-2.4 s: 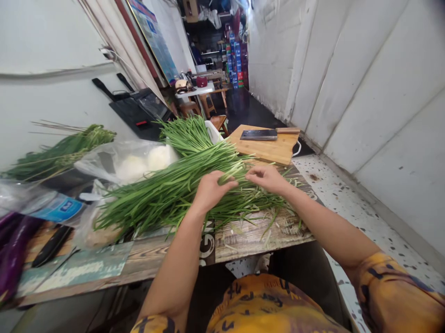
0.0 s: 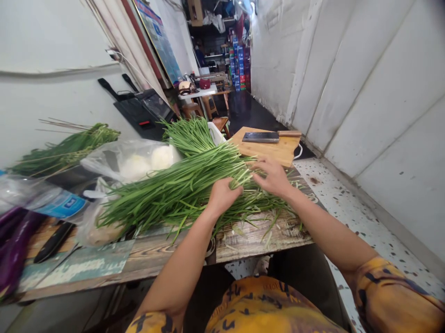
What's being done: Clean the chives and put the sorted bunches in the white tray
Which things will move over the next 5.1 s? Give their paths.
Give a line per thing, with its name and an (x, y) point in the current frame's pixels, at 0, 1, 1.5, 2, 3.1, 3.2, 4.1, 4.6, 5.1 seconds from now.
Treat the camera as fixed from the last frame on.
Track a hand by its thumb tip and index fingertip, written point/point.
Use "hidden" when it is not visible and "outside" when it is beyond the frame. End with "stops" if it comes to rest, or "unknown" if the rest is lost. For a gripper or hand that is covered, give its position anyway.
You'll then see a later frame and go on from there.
small bunch of green chives: (234, 183) (223, 175) (230, 181) (231, 179) (236, 181) (234, 181) (215, 168) (239, 174) (241, 177)
left hand: (241, 188)/(239, 191) (230, 177)/(231, 177) (237, 185)/(237, 182) (239, 185)/(238, 177) (241, 186)/(239, 186) (241, 185)/(240, 186) (222, 167)/(225, 170) (241, 175)/(245, 170) (243, 175)/(243, 179)
right hand: (251, 173)/(252, 172) (245, 181)/(244, 181) (252, 178)/(247, 174) (254, 178)/(248, 168) (249, 179)/(256, 185) (247, 177)/(255, 186) (265, 164)/(263, 162) (258, 166)/(257, 169) (261, 162)/(264, 168)

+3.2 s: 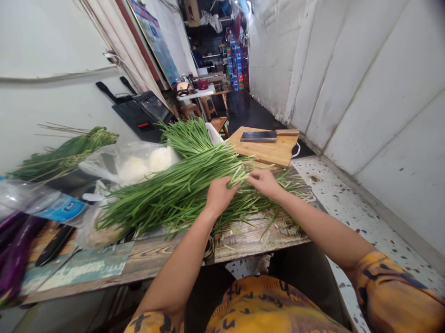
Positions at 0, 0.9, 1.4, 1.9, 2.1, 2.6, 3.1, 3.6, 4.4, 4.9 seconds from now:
small bunch of green chives: (232, 181) (212, 168) (236, 173) (239, 177) (231, 174) (231, 175) (227, 173) (221, 171) (165, 174) (230, 177)
left hand: (239, 185)/(238, 185) (219, 167)/(223, 170) (238, 175)/(243, 170) (240, 175)/(240, 179) (234, 174)/(233, 179) (237, 177)/(238, 180) (240, 178)/(238, 183) (234, 174)/(231, 180) (156, 151)/(157, 156) (238, 182)/(237, 184)
right hand: (244, 177)/(253, 185) (263, 164)/(261, 162) (255, 166)/(255, 168) (258, 162)/(262, 168) (256, 177)/(262, 176) (250, 166)/(254, 175) (249, 171)/(253, 178) (258, 161)/(262, 176) (256, 190)/(257, 189) (247, 184)/(243, 182)

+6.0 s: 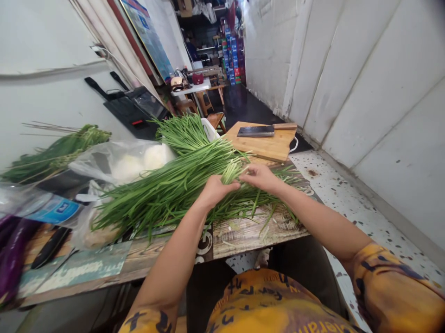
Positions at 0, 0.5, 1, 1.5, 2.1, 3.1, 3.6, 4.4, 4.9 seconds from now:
small bunch of green chives: (227, 175) (220, 172) (222, 172) (224, 175) (217, 170) (225, 174) stops
left hand: (242, 185)/(238, 183) (231, 176)/(229, 182) (236, 178)/(232, 181) (238, 184)/(234, 187) (229, 174)/(227, 176) (239, 180)/(235, 187) (238, 181)/(233, 185) (236, 183)/(231, 184) (236, 183)/(230, 185)
right hand: (237, 178)/(242, 178) (249, 177)/(252, 179) (247, 181)/(247, 183) (252, 166)/(255, 172) (247, 189)/(247, 189) (238, 179)/(241, 180) (250, 170)/(247, 171) (242, 176)/(243, 180) (252, 165)/(252, 169)

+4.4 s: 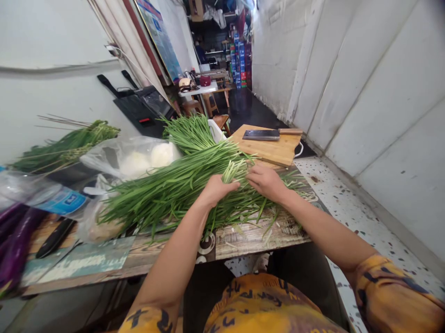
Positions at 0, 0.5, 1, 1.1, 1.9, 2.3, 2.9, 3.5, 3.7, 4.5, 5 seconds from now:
small bunch of green chives: (229, 175) (228, 175) (228, 175) (228, 175) (227, 174) (229, 174) (223, 171) (227, 174) (230, 175) (228, 176) (220, 172)
left hand: (242, 184)/(236, 186) (241, 185)/(234, 187) (241, 186)/(234, 186) (241, 186)/(234, 186) (240, 183)/(235, 186) (242, 184)/(236, 186) (238, 178)/(232, 185) (242, 181)/(235, 186) (243, 183)/(236, 186) (241, 184)/(238, 187) (235, 176)/(232, 175)
right hand: (247, 179)/(247, 182) (257, 168)/(257, 172) (249, 181)/(248, 185) (249, 181)/(250, 186) (264, 171)/(259, 174) (249, 175)/(250, 180) (263, 159)/(260, 163) (253, 176)/(253, 175) (247, 175)/(251, 181) (256, 170)/(256, 176) (253, 178)/(253, 181)

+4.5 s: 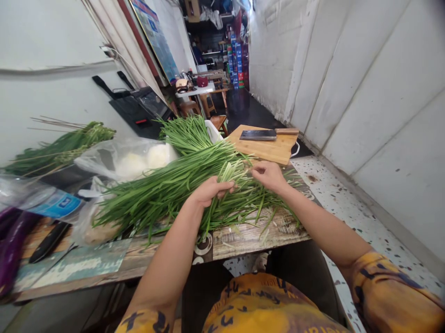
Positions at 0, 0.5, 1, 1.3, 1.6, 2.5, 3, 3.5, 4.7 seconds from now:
small bunch of green chives: (225, 177) (217, 173) (226, 174) (227, 174) (226, 174) (228, 175) (225, 176) (226, 175) hidden
left hand: (237, 184)/(234, 187) (231, 176)/(228, 175) (238, 181)/(236, 178) (239, 182)/(236, 180) (238, 182)/(236, 180) (239, 186)/(237, 182) (237, 187)/(233, 186) (237, 184)/(233, 185) unknown
right hand: (253, 170)/(253, 176) (250, 178)/(250, 181) (247, 169)/(250, 175) (240, 180)/(243, 182) (249, 177)/(253, 180) (239, 178)/(240, 183) (266, 162)/(268, 167) (244, 169)/(246, 183) (283, 139)/(282, 158)

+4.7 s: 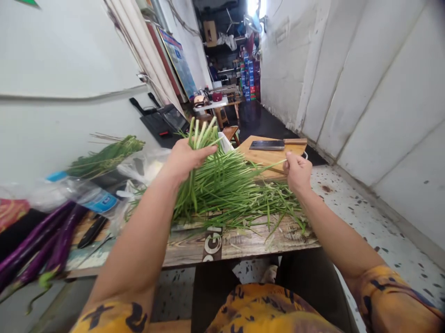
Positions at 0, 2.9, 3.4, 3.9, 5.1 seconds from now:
small bunch of green chives: hidden (160, 171) (168, 170) (50, 189) (234, 183)
right hand: (288, 150)/(288, 167) (206, 189)/(201, 192) (192, 193)/(211, 200) (263, 180)/(263, 179) (246, 187)/(249, 188)

